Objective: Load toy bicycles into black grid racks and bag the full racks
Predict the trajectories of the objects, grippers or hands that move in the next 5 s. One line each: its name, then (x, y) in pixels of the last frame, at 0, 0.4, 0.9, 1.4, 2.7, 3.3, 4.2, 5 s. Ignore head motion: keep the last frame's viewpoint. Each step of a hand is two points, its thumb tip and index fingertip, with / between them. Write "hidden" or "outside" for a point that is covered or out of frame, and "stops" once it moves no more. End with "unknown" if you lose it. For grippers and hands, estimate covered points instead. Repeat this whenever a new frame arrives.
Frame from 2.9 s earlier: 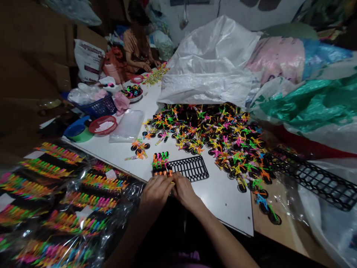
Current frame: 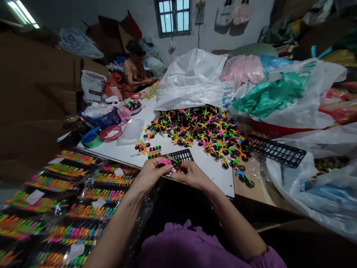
black grid rack: (174, 158) (171, 157) (171, 154) (167, 160) (165, 160) (165, 158) (166, 153) (169, 151)
pink toy bicycle: (167, 162) (170, 150) (162, 146) (157, 144) stops
blue toy bicycle: hidden hidden hidden hidden (149, 141) (150, 141) (168, 141) (164, 158)
left hand: (174, 165)/(174, 165) (157, 146)/(158, 144) (163, 150)/(164, 146) (159, 155)/(161, 156) (157, 156)/(160, 156) (157, 155)/(160, 156) (161, 144)/(161, 145) (166, 159)/(165, 156)
right hand: (172, 175)/(175, 176) (169, 155)/(168, 154) (166, 156)/(162, 155) (156, 146)/(156, 149) (149, 135)/(146, 131) (154, 136)/(153, 137) (171, 145)/(172, 145) (167, 164)/(163, 164)

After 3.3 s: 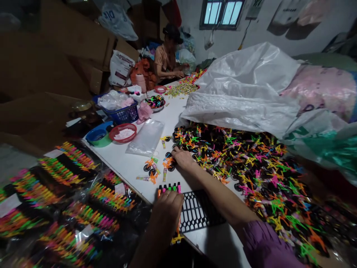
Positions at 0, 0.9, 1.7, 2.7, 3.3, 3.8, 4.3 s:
black grid rack: (191, 210) (194, 204) (202, 206) (200, 210) (203, 210) (198, 206) (198, 205)
blue toy bicycle: (169, 162) (202, 185) (193, 218) (192, 228) stops
left hand: (178, 199)/(182, 202) (189, 186)/(187, 184) (195, 224)/(195, 214) (167, 215)/(170, 204) (183, 226)/(185, 217) (184, 229)/(180, 219) (186, 227)/(183, 206)
right hand: (176, 156)/(173, 156) (203, 190)/(204, 187) (189, 218)/(184, 212) (196, 168)/(199, 172) (192, 227)/(188, 215) (187, 228)/(186, 218) (198, 217)/(195, 208)

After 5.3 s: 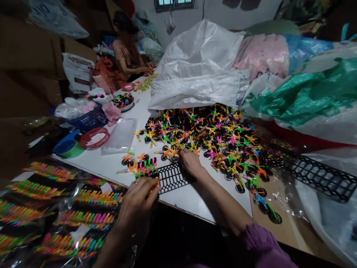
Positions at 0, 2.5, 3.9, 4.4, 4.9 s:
orange toy bicycle: (170, 153) (174, 162) (178, 170) (169, 180) (167, 184)
left hand: (157, 184)/(159, 178) (165, 168)/(168, 169) (160, 176)/(161, 171) (160, 188)/(163, 184) (169, 187)/(170, 182)
right hand: (182, 156)/(181, 156) (178, 161)/(179, 164) (175, 180)/(177, 178) (166, 185)/(164, 182) (170, 186)/(166, 184)

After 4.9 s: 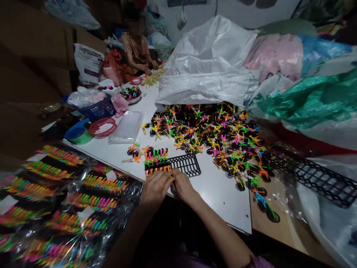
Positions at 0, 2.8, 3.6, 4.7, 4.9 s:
yellow toy bicycle: hidden (182, 144) (184, 149) (174, 156) (171, 157)
left hand: (173, 177)/(174, 174) (167, 175)/(172, 166) (168, 159)/(169, 159) (169, 162)/(170, 158) (172, 164)/(171, 156)
right hand: (173, 178)/(169, 175) (190, 140)/(188, 141) (185, 151)/(183, 152) unknown

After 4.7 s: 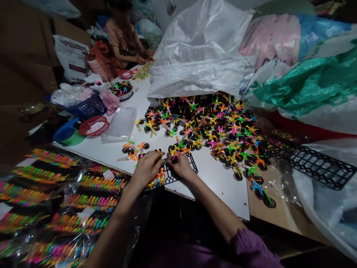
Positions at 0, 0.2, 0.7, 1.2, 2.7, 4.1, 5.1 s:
green toy bicycle: hidden hidden (187, 130) (181, 126) (172, 164) (166, 179) (166, 179)
left hand: (164, 159)/(165, 155) (167, 160)/(166, 153) (165, 161)/(165, 161) (163, 157)/(164, 157) (164, 177)/(165, 172) (156, 161)/(153, 162) (161, 161)/(160, 160)

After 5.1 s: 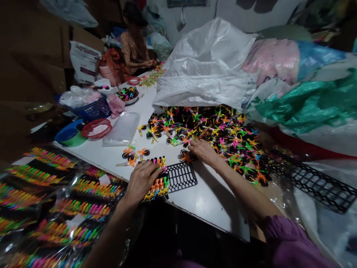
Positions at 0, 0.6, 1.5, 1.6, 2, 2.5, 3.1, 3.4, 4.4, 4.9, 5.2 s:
black grid rack: (170, 178) (172, 183) (171, 184) (172, 183) (174, 182) (177, 185) (176, 191) (181, 187) (177, 185) (177, 186) (175, 186)
yellow and orange toy bicycle: (186, 156) (196, 166) (171, 168) (174, 167) (173, 166) (171, 165) (173, 168) (172, 172) (170, 169) (171, 170) (179, 164)
orange toy bicycle: hidden hidden (186, 141) (186, 141) (186, 141) (187, 142) (183, 151) stops
left hand: (164, 169)/(162, 169) (159, 177)/(160, 171) (171, 172)/(173, 168) (174, 171)/(175, 168) (176, 171)/(176, 170) (174, 170)/(172, 168) (175, 172)/(175, 172) (171, 171)/(173, 168) (171, 174)/(172, 170) (171, 175)/(173, 169) (169, 174)/(171, 164)
right hand: (193, 150)/(191, 151) (206, 171)/(203, 170) (175, 175)/(169, 171) (177, 176)/(171, 172) (176, 175)/(171, 172) (180, 153)/(177, 151) (179, 172)/(178, 168) (174, 182)/(173, 176) (174, 179)/(173, 177) (173, 176)/(171, 176) (176, 170)/(174, 169)

